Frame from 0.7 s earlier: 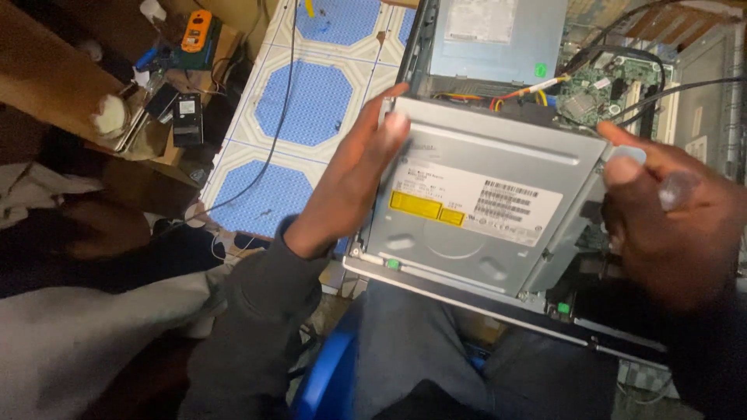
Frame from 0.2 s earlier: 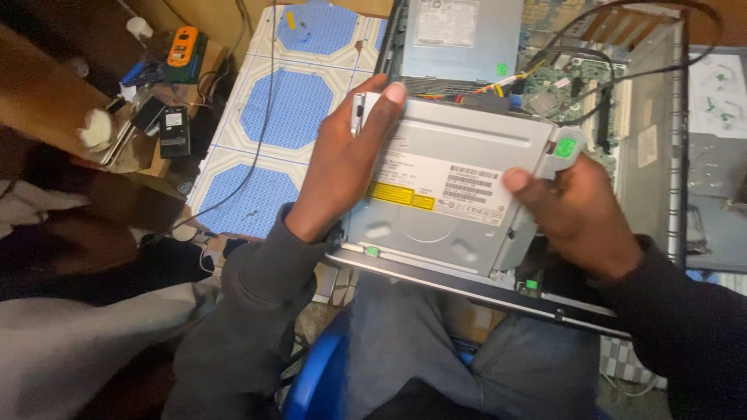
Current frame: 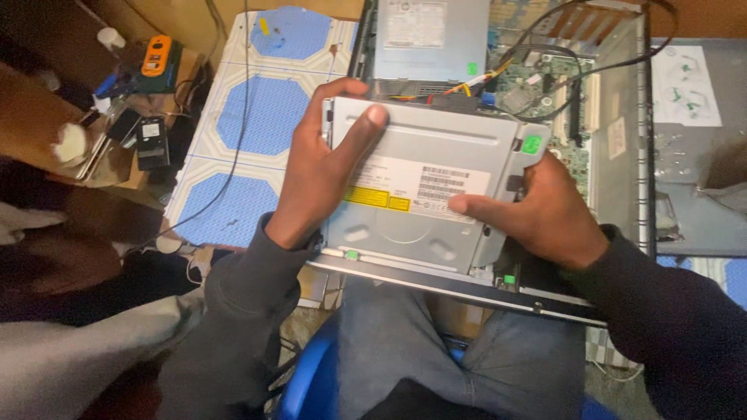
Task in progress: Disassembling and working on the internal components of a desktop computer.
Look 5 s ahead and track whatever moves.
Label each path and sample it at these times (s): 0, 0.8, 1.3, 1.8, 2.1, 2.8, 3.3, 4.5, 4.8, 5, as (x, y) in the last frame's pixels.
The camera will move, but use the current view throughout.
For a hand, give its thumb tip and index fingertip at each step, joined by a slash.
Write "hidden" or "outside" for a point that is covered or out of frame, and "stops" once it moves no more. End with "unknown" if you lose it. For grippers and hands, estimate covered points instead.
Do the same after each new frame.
clear-handled screwdriver: hidden hidden hidden hidden hidden (637, 130) (553, 113) (462, 114) (455, 90) (459, 100)
left hand: (376, 116)/(369, 90) (381, 180)/(341, 110) (352, 169)/(336, 97) (343, 170)/(348, 103) (339, 186)/(346, 114) (329, 183)/(339, 111) (316, 187)/(333, 119) (313, 200)/(332, 131) (316, 194)/(336, 132) (318, 196)/(332, 137)
right hand: (461, 208)/(471, 156) (459, 241)/(496, 149) (483, 239)/(512, 142) (474, 254)/(515, 147) (473, 258)/(511, 166) (565, 127)/(547, 115) (491, 159)/(456, 125) (409, 158)/(472, 146) (405, 149)/(450, 142) (403, 156)/(462, 143)

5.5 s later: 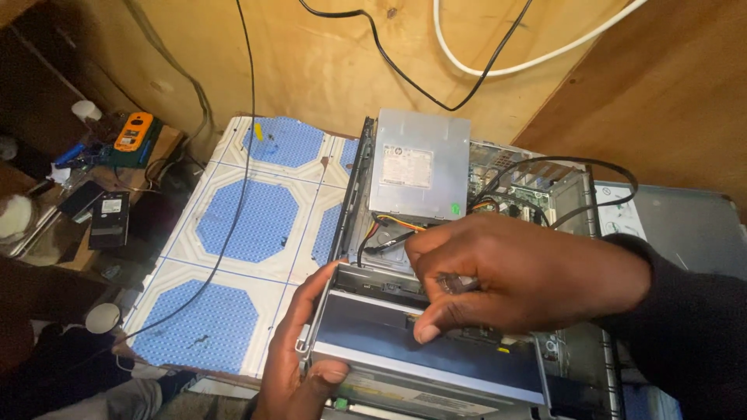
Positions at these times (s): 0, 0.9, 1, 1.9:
clear-handled screwdriver: (456, 283) (472, 294) (465, 295) hidden
left hand: (338, 353)/(334, 267) (336, 351)/(334, 271) (336, 351)/(335, 270) (326, 365)/(333, 274)
right hand: (421, 341)/(467, 309) (450, 351)/(451, 314) (446, 352)/(448, 309) (449, 351)/(462, 323)

